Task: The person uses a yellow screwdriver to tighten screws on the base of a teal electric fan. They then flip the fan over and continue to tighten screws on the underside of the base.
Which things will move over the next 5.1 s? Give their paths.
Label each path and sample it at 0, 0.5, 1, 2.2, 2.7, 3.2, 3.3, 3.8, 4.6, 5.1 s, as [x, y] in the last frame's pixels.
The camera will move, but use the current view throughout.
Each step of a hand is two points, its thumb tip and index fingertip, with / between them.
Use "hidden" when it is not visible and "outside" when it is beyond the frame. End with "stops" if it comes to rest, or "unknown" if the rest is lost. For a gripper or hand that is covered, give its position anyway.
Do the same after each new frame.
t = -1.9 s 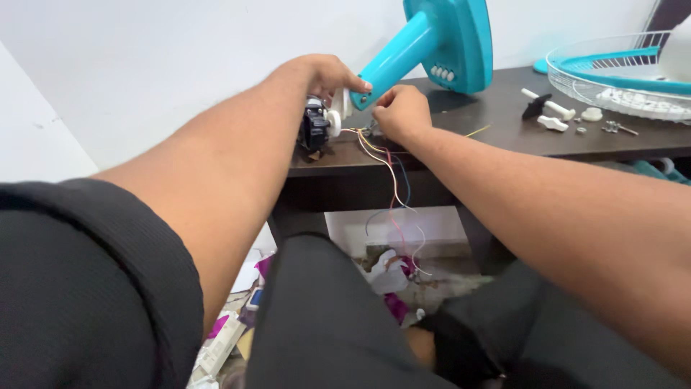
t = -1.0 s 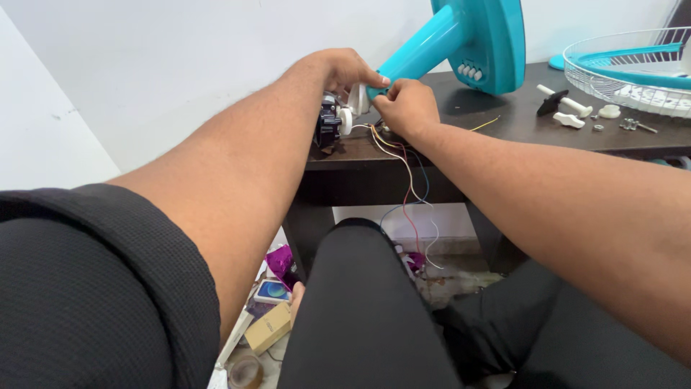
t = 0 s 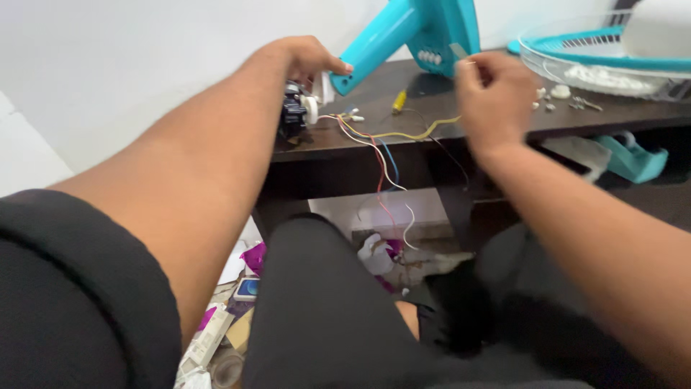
teal fan base with stand: [432, 30] [432, 30] [432, 30] [422, 40] [390, 48] [480, 27] [503, 62] [597, 104] hidden [471, 295]
fan motor with wires: [297, 110] [295, 109] [294, 108] [294, 119] [299, 121] [303, 118] [307, 113] [314, 94] stops
long metal bolt: [459, 52] [617, 107] hidden hidden [623, 111] stops
left hand: [348, 74]/[329, 79] [346, 74]/[330, 80] [345, 73]/[331, 78] [348, 87]/[341, 75] [352, 61]/[332, 82] [349, 98]/[326, 89] [341, 106]/[328, 96] [374, 61]/[357, 54] [547, 82]/[416, 52] [391, 206]/[414, 184]
right hand: [466, 64]/[469, 65] [634, 110]/[639, 115] [605, 95]/[601, 111] [437, 46]/[464, 28] [449, 43]/[477, 28] [534, 6]/[569, 0] [563, 15]/[593, 15] [613, 65]/[659, 49] [408, 227]/[499, 181] [446, 58]/[433, 68]

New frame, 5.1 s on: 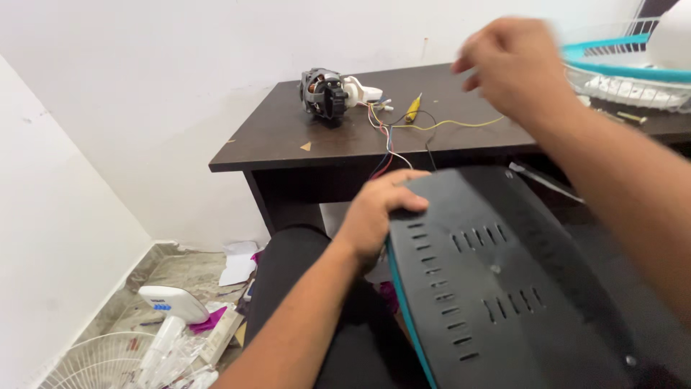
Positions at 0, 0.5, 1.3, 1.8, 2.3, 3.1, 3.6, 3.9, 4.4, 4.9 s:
teal fan base with stand: [502, 276] [507, 277] [504, 302] [499, 318] [513, 310] [524, 324] [517, 313] [525, 312] [537, 291] [526, 268]
yellow screwdriver: [413, 108] [446, 68] [523, 130] [537, 142] [606, 128] [553, 142] [453, 132] [452, 130] [461, 114] [436, 92]
left hand: [416, 196]/[438, 176] [416, 211]/[447, 180] [426, 161]/[475, 178] [423, 162]/[475, 181] [444, 161]/[481, 177] [447, 178]/[494, 199] [420, 187]/[457, 184] [447, 222]/[455, 186] [454, 208]/[459, 174] [435, 180]/[453, 154]
right hand: [474, 53]/[460, 62] [444, 77]/[450, 64] [527, 108]/[558, 97] [535, 129]/[578, 117] [598, 119]/[643, 102] [541, 125]/[582, 100] [424, 140]/[447, 68] [436, 126]/[445, 70] [446, 93]/[455, 48] [436, 62]/[425, 40]

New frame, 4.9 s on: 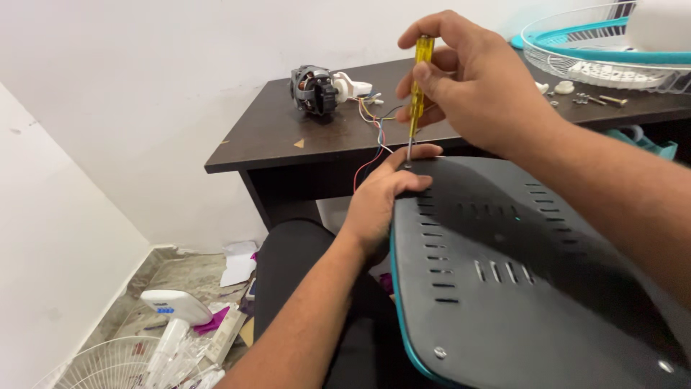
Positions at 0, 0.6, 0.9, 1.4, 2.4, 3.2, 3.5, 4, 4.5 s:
teal fan base with stand: [513, 265] [505, 307] [496, 295] [496, 291] [485, 295] [478, 300] [481, 296] [483, 290] [480, 295]
yellow screwdriver: [417, 97] [410, 161] [406, 153] [424, 154] [396, 156] [391, 158] [398, 158] stops
small silver screw: [408, 165] [408, 165] [408, 165] [408, 165] hidden [387, 213] stops
left hand: [421, 183]/[438, 156] [415, 236]/[429, 212] [414, 228]/[428, 198] [417, 218]/[419, 198] [396, 218]/[401, 205] [386, 215]/[396, 207] [389, 211]/[398, 205] stops
right hand: [416, 68]/[404, 47] [400, 153]/[392, 113] [399, 144]/[389, 108] [419, 134]/[413, 97] [388, 132]/[383, 108] [387, 137]/[382, 113] [391, 125]/[386, 109] [395, 121]/[401, 98] [392, 135]/[390, 108]

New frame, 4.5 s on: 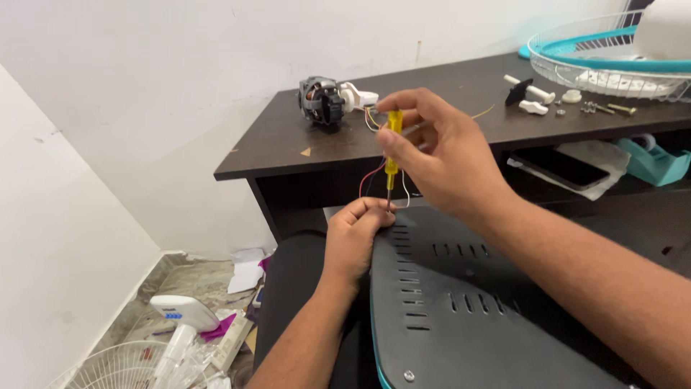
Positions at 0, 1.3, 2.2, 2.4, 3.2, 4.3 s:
teal fan base with stand: [477, 299] [481, 296] [479, 301] [478, 299] [465, 289] [457, 282]
yellow screwdriver: [392, 159] [400, 154] [402, 155] [405, 156] [421, 126] [424, 129]
small silver screw: [388, 213] [398, 205] [392, 210] [396, 209] hidden [415, 157]
left hand: [384, 211]/[393, 210] [393, 208]/[399, 206] [385, 213]/[396, 211] [388, 208]/[396, 207] [376, 207]/[379, 216] [406, 155]/[414, 157]
right hand: [387, 141]/[385, 115] [387, 146]/[393, 113] [399, 135]/[396, 107] [406, 136]/[396, 104] [427, 133]/[444, 119] [421, 162]/[421, 157]

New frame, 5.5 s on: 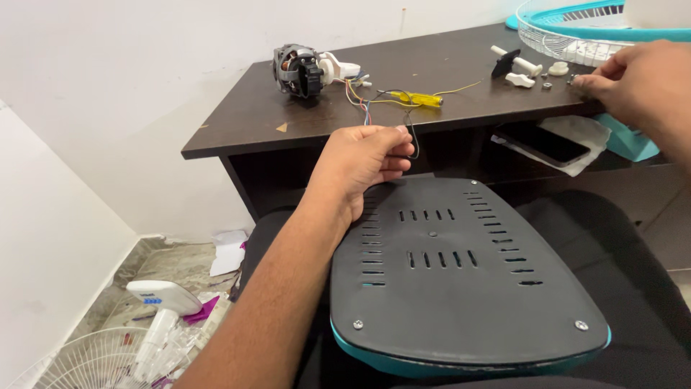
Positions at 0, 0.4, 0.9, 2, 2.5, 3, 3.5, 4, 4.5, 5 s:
teal fan base with stand: [448, 266] [448, 266] [448, 266] [448, 266] [437, 275] [468, 287] [460, 280] stops
yellow screwdriver: [416, 98] [416, 98] [416, 98] [408, 103] [505, 93] [567, 109] [558, 115] [532, 122] [522, 126] [526, 127]
left hand: [404, 129]/[408, 148] [403, 129]/[407, 146] [400, 130]/[404, 145] [391, 164]/[388, 166] [458, 212]/[427, 169] [513, 246]/[472, 196] [502, 230]/[472, 182] [500, 232]/[471, 184] stops
right hand: [580, 85]/[602, 90] [581, 91]/[597, 89] [584, 86]/[592, 89] [429, 113]/[442, 102] [536, 42]/[521, 65] [571, 93]/[593, 87] [568, 88]/[591, 80] [529, 100]/[543, 83] [501, 124]/[510, 79] [517, 112]/[505, 86]

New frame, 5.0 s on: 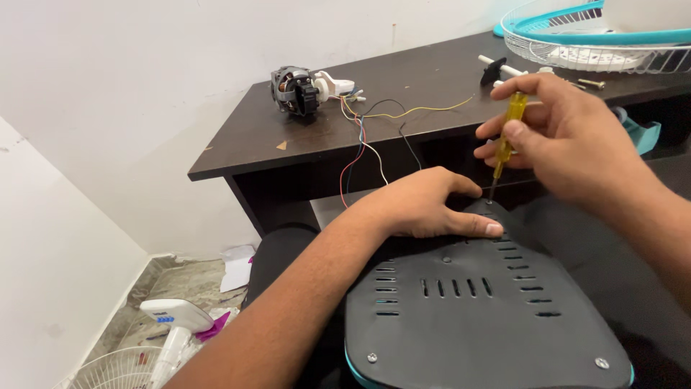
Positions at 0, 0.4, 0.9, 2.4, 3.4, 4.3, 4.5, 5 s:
yellow screwdriver: [504, 145] [502, 139] [502, 140] [523, 144] [499, 148] [493, 148] [496, 144] [501, 139]
small silver screw: [489, 202] [489, 202] [489, 202] [485, 198] [477, 204] [480, 206] [478, 205] [474, 199]
left hand: [495, 237]/[469, 193] [496, 237]/[471, 192] [494, 236]/[466, 191] [479, 200]/[486, 188] [473, 207]/[476, 193] [477, 209]/[476, 198] [477, 209]/[476, 197] [467, 201]/[477, 193]
right hand: [506, 122]/[493, 97] [503, 118]/[486, 101] [502, 114]/[498, 86] [520, 100]/[538, 91] [504, 117]/[508, 99] [491, 135]/[495, 104] [497, 121]/[491, 89] [503, 110]/[499, 94]

